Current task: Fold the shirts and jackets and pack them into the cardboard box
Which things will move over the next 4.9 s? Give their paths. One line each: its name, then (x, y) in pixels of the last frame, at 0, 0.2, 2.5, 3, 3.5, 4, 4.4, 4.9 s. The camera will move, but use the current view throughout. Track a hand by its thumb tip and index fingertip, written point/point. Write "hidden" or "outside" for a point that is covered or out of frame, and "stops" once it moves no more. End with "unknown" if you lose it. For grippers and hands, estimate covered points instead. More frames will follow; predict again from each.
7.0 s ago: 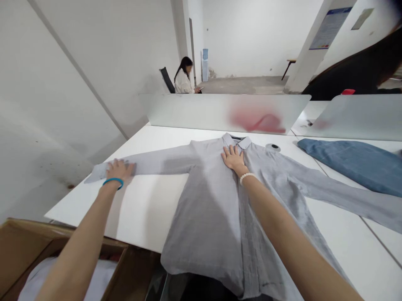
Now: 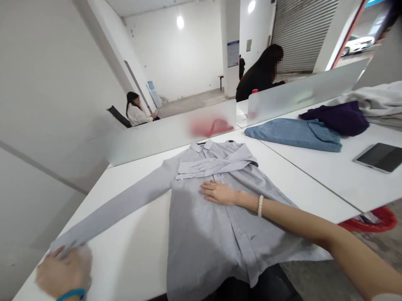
light grey button-up shirt: (220, 209) (218, 210) hidden (223, 196) (220, 199) stops
left hand: (79, 245)/(77, 233) (169, 189)/(170, 182) unknown
right hand: (206, 197)/(199, 192) (209, 186)/(206, 179) (235, 167)/(236, 158) (238, 154)/(232, 155) (232, 162)/(226, 154) (250, 157)/(243, 154) (256, 157)/(247, 155) (261, 154)/(257, 149)

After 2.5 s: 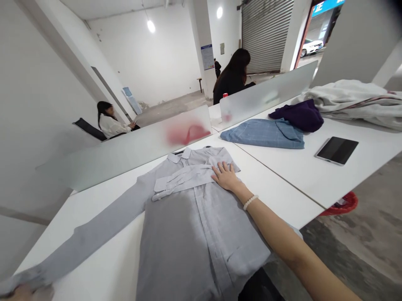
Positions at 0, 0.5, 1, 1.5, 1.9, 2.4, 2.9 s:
right hand: (212, 176)/(213, 166) (213, 163)/(208, 164) (207, 173)/(201, 164) (225, 164)/(218, 162) (230, 164)/(223, 163) (235, 160)/(231, 155) (224, 169)/(223, 164)

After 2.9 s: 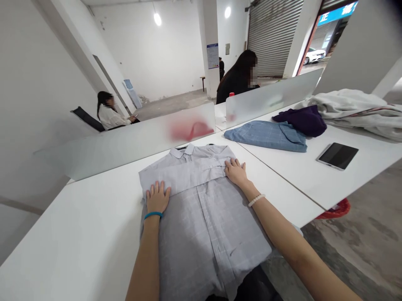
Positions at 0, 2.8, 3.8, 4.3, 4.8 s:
light grey button-up shirt: (202, 213) (192, 187) (189, 185) (192, 188) (195, 190)
left hand: (167, 189)/(161, 182) (144, 181)/(147, 179) (139, 194)/(132, 195) (144, 189)/(143, 190) (141, 187)/(143, 186)

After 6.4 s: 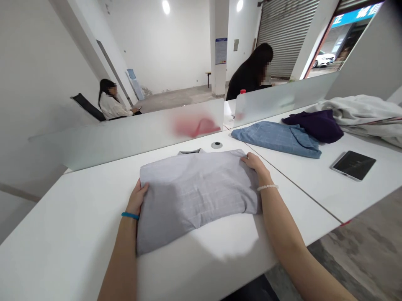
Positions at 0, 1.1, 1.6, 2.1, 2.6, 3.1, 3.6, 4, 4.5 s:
light grey button-up shirt: (197, 192) (197, 190) (197, 187) (199, 195) (199, 193) (215, 208) (195, 205) (182, 210) (179, 213)
left hand: (150, 182)/(148, 174) (149, 187)/(145, 179) (189, 237)/(207, 227) unknown
right hand: (242, 159)/(245, 158) (232, 161)/(230, 160) (234, 165)/(230, 163) (254, 221)/(248, 204) (292, 251)/(281, 236) (283, 219)/(276, 214) (199, 215)/(196, 194) (156, 291)/(153, 251) (196, 259)/(191, 232)

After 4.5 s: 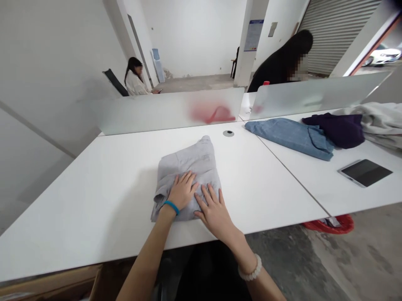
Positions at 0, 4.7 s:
right hand: (195, 212)/(194, 194) (331, 142)/(342, 138)

